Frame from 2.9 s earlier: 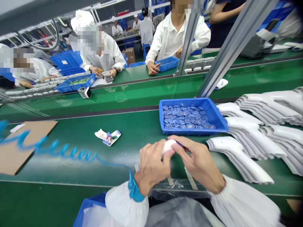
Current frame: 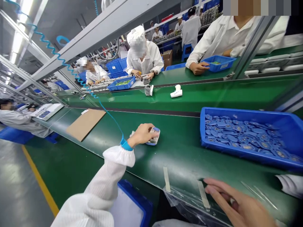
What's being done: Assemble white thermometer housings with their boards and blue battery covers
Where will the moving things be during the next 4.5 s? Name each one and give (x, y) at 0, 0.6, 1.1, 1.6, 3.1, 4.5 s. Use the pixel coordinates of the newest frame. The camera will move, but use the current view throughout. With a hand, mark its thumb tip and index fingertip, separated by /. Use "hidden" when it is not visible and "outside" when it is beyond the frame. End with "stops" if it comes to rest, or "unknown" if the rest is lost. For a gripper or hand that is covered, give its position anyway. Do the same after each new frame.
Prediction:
white thermometer housing with circuit board: (151, 136) (213, 181) (210, 168) (215, 174) (208, 182) (210, 160)
white housing half shell: (293, 183) (293, 183) (293, 183) outside (211, 178) (208, 155)
left hand: (159, 134)/(155, 133) (223, 195)/(219, 185) (209, 167)/(204, 160) (213, 167)/(209, 166) (215, 193)/(207, 177) (212, 164)/(209, 163)
right hand: (208, 190)/(204, 184) (227, 182)/(218, 176) (271, 192)/(269, 190) outside (203, 156)/(206, 176) (221, 158)/(207, 151)

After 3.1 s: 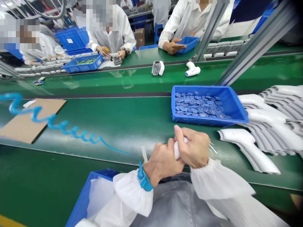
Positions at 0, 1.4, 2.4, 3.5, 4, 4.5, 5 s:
white thermometer housing with circuit board: (178, 150) (178, 131) (175, 145) (180, 145) (140, 104) (151, 73) (151, 73)
white housing half shell: (180, 146) (181, 125) (181, 144) hidden hidden hidden hidden
left hand: (183, 156)/(177, 146) (181, 134)/(179, 133) (168, 129)/(164, 139) (194, 149)/(182, 142) (138, 87)/(132, 96) (134, 97)/(130, 98) (139, 107)/(134, 107)
right hand: (174, 129)/(177, 145) (188, 126)/(178, 123) (177, 145)/(177, 151) (180, 157)/(173, 156) unknown

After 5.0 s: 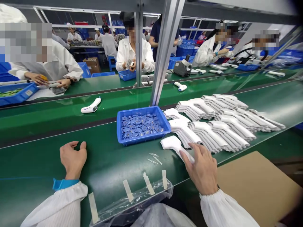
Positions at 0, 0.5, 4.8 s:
right hand: (183, 149)/(190, 143) (189, 141)/(195, 133) unknown

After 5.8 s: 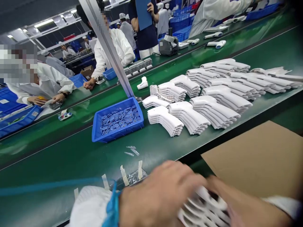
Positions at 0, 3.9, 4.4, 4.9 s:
stack of white housing shells: (205, 208) (140, 151) (153, 135) (160, 133)
left hand: outside/(212, 192) (133, 154)/(137, 142) (144, 139)/(149, 127) (152, 135)/(152, 127)
right hand: outside/(183, 194) (158, 95)/(160, 92) (157, 97)/(161, 96) unknown

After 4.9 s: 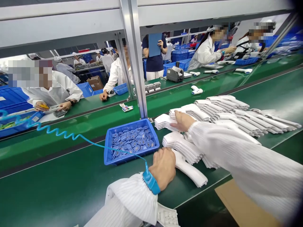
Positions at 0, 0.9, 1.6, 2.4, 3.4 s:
stack of white housing shells: (187, 166) (182, 165) (189, 170) (189, 170) (179, 163)
white housing half shell: (167, 216) (158, 212) (203, 209) (182, 164) (179, 154)
left hand: (171, 164)/(169, 154) (146, 203)/(144, 209) (185, 191)/(185, 193) (165, 159)/(166, 158) (147, 187)/(149, 177)

